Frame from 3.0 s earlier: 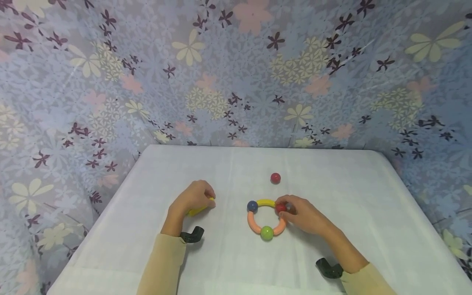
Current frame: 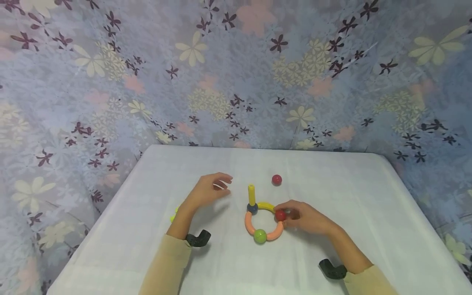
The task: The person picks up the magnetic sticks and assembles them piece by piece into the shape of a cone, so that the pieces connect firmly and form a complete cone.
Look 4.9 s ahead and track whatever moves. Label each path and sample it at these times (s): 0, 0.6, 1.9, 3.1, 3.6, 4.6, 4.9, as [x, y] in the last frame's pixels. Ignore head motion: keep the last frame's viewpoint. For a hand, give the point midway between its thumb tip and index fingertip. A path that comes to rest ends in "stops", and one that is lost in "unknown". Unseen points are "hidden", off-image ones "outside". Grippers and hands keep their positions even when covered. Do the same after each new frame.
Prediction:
yellow straight magnetic stick: [251, 195] [251, 195] [251, 195] [251, 195] [251, 195] [251, 195] [268, 189]
lime green magnetic stick: [187, 207] [187, 207] [202, 190] [246, 202] [252, 210] stops
left hand: [236, 185] [209, 197] [212, 182] [250, 195] [258, 203] stops

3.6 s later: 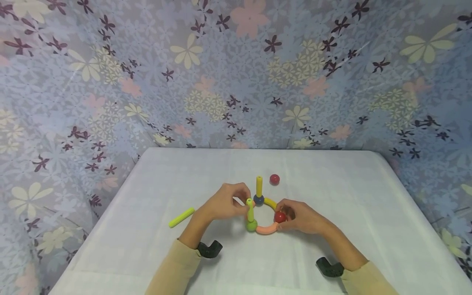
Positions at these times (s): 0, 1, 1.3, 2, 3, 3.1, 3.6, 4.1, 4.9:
yellow straight magnetic stick: [260, 186] [260, 186] [262, 188] [271, 192] [276, 189] [278, 189] [281, 191] stops
lime green magnetic stick: [250, 210] [250, 211] [248, 211] [248, 210] [250, 202] [251, 199] [252, 193] stops
lime green magnetic stick: [181, 217] [181, 217] [181, 217] [181, 217] [184, 216] [184, 217] [185, 213] [196, 207] [238, 200]
left hand: [255, 203] [256, 205] [258, 204] [251, 200] [195, 208] [194, 211] [194, 214] [205, 207] [245, 198]

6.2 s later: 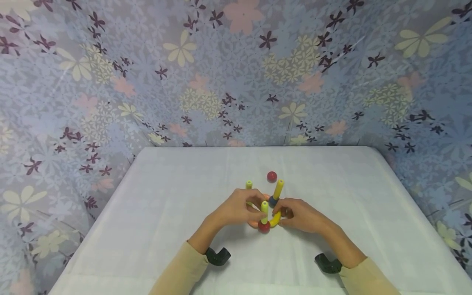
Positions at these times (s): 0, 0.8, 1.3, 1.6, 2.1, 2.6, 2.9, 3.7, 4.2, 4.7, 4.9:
yellow straight magnetic stick: [278, 189] [278, 189] [277, 191] [277, 192] [277, 192] [277, 192] [277, 192] [277, 192] [277, 192] [271, 194] [268, 195]
red magnetic ball: [271, 176] [271, 176] [271, 176] [271, 176] [271, 176] [276, 179] [274, 176] [259, 183] stops
left hand: [273, 209] [250, 190] [255, 193] [254, 196] [254, 193] [257, 194] stops
right hand: [282, 219] [281, 218] [280, 219] [286, 216] [284, 181] [279, 180] [278, 175] [264, 184] [277, 184] [275, 194] [272, 195]

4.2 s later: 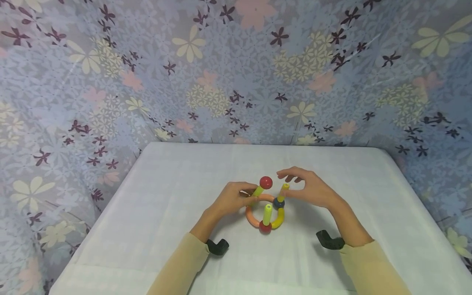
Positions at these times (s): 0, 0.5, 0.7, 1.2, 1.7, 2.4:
yellow straight magnetic stick: [283, 193] [277, 194] [275, 194] stops
right hand: [284, 184] [281, 194] [278, 195] [278, 193] [281, 206] [272, 220]

